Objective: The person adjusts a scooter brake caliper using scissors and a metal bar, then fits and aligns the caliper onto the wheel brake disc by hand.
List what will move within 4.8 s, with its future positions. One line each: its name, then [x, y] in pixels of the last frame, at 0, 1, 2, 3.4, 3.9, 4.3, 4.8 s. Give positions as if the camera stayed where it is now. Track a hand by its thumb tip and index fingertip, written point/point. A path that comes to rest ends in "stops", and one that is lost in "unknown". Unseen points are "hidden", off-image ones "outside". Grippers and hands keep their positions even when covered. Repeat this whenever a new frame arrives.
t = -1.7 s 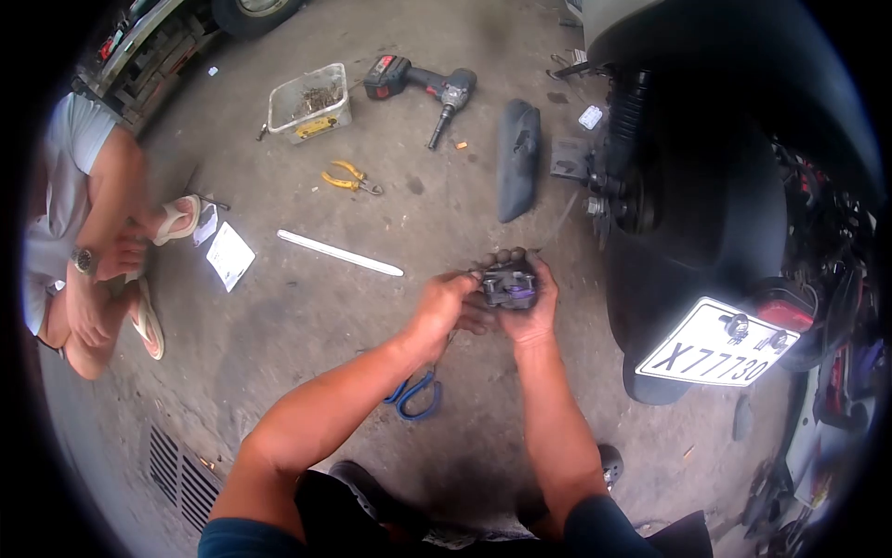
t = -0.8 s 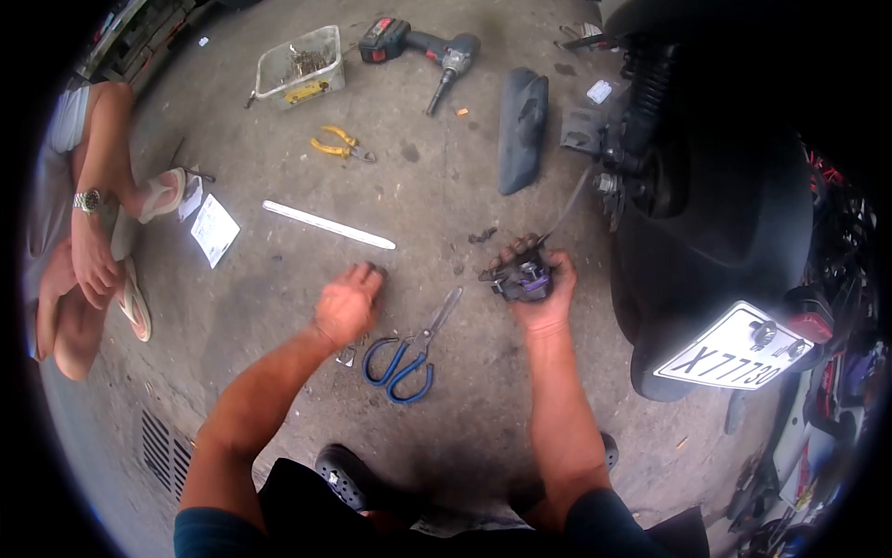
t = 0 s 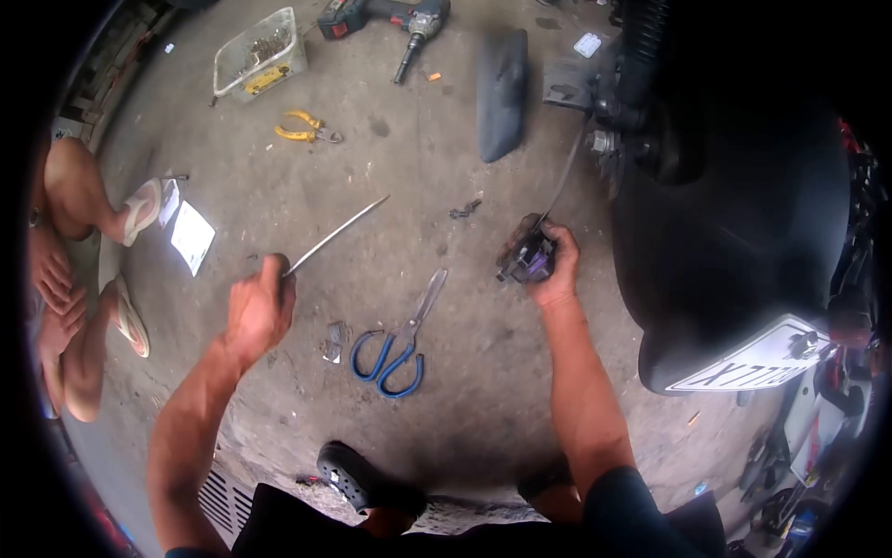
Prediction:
flat silver metal bar: [323, 243] [466, 357] [462, 351] [453, 358] [456, 359] [458, 361] [439, 345]
left hand: [283, 279]/[281, 268] [438, 419]/[442, 375] [437, 407]/[442, 366] [416, 421]/[421, 389] [424, 422]/[428, 391] [430, 428]/[430, 396] [399, 394]/[409, 361]
right hand: [547, 224]/[530, 223] [542, 228]/[527, 225] [541, 230]/[526, 224] stops

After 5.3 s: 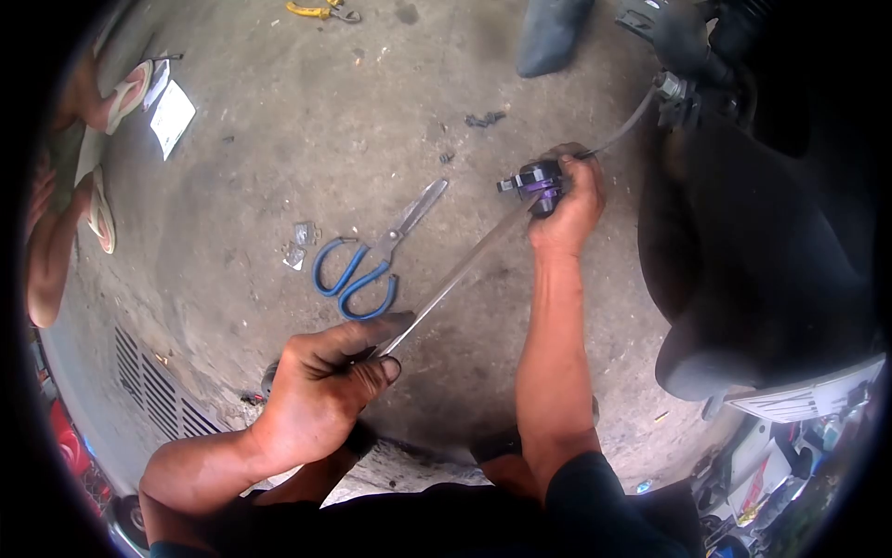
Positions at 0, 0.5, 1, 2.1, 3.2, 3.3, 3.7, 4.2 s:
black and purple brake caliper: [539, 186] [545, 189] [550, 189] [554, 196] stops
flat silver metal bar: [443, 292] [419, 253] [448, 289] [439, 275] [476, 311] [477, 313] [454, 296] [454, 277]
left hand: [392, 369]/[402, 324] [353, 312]/[375, 269] [396, 359]/[411, 317] [380, 343]/[397, 303] [430, 387]/[437, 347] [435, 392]/[442, 353] [401, 364]/[421, 324] [369, 361]/[408, 294]
right hand: [567, 162]/[564, 150] [568, 161]/[562, 149] [573, 163]/[569, 151] [578, 164]/[569, 156] [593, 177]/[585, 167] [593, 179]/[585, 168] [588, 177]/[581, 164] [579, 163]/[570, 157]

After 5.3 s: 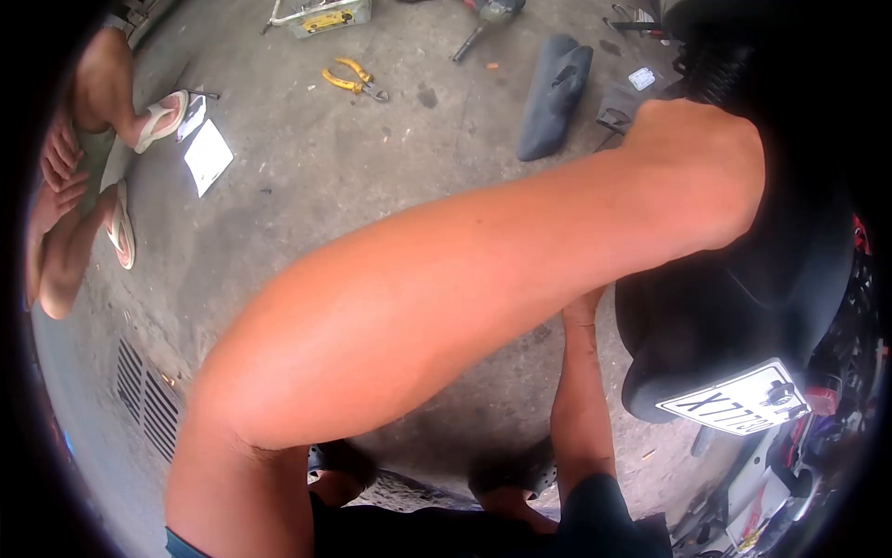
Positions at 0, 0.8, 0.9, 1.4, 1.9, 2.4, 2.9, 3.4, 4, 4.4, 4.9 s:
black and purple brake caliper: hidden hidden hidden [537, 248] [556, 269] [543, 261] [541, 256] [541, 257] [539, 251] [542, 249] [539, 241]
flat silver metal bar: hidden hidden hidden [459, 314] [458, 351] [404, 334] [448, 332] [453, 330] [457, 313] [468, 306] [476, 251]
left hand: [703, 192]/[697, 192] [683, 244]/[676, 241] [642, 245]/[647, 232] [399, 363]/[427, 320] [401, 385]/[421, 351] [348, 388]/[365, 349] [382, 381]/[407, 339] [380, 388]/[412, 339] [391, 378]/[425, 321] [395, 357]/[433, 318] [407, 259]/[428, 252]
right hand: [568, 240]/[580, 225] [575, 236]/[589, 222] [590, 251]/[600, 239] [553, 214]/[551, 217] [591, 249]/[565, 224] [574, 240]/[551, 218] [572, 237]/[548, 216] [569, 239]/[549, 216] [555, 232]/[544, 214] [555, 225]/[544, 211] [549, 223]/[537, 210]

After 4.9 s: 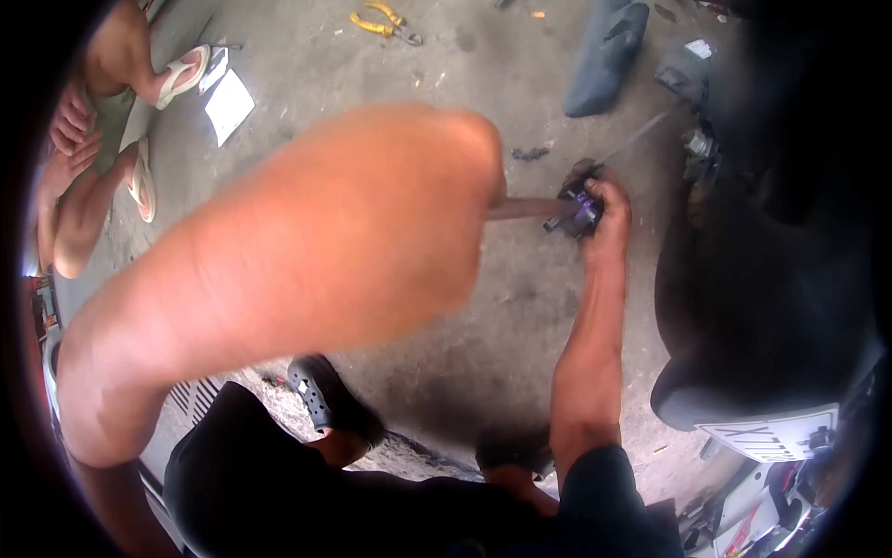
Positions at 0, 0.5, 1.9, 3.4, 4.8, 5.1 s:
black and purple brake caliper: [580, 206] hidden [595, 230] [665, 240] [671, 231] [650, 258]
flat silver metal bar: [509, 209] hidden [390, 217] stops
left hand: [416, 212]/[446, 206] [465, 211]/[482, 193] [412, 271]/[416, 221] [673, 281]/[666, 213] [684, 273]/[676, 220] [650, 293]/[654, 214]
right hand: [594, 187]/[580, 171] [598, 182]/[585, 165] [626, 204]/[602, 181] [575, 310]/[620, 287] [582, 314]/[620, 294] [587, 308]/[619, 287]

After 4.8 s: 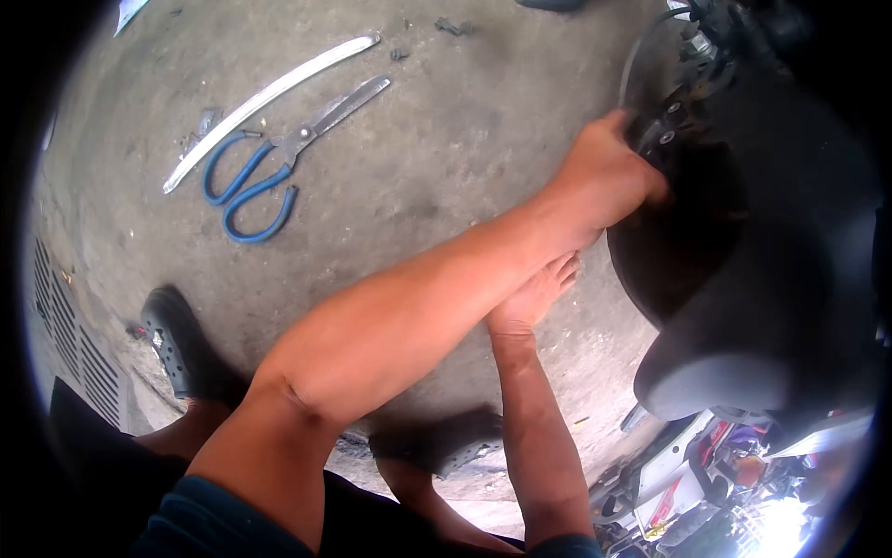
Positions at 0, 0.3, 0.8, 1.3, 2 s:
black and purple brake caliper: [658, 134] [637, 155] [548, 75] stops
flat silver metal bar: [259, 99] [259, 99] [262, 104] [285, 102] [287, 94]
left hand: [671, 195]/[655, 133] [622, 214]/[628, 117] [142, 207]/[156, 200] [200, 217]/[224, 200] [216, 199]/[236, 185]
right hand: [500, 250]/[554, 228] [511, 239]/[557, 215] [520, 240]/[553, 221] unknown

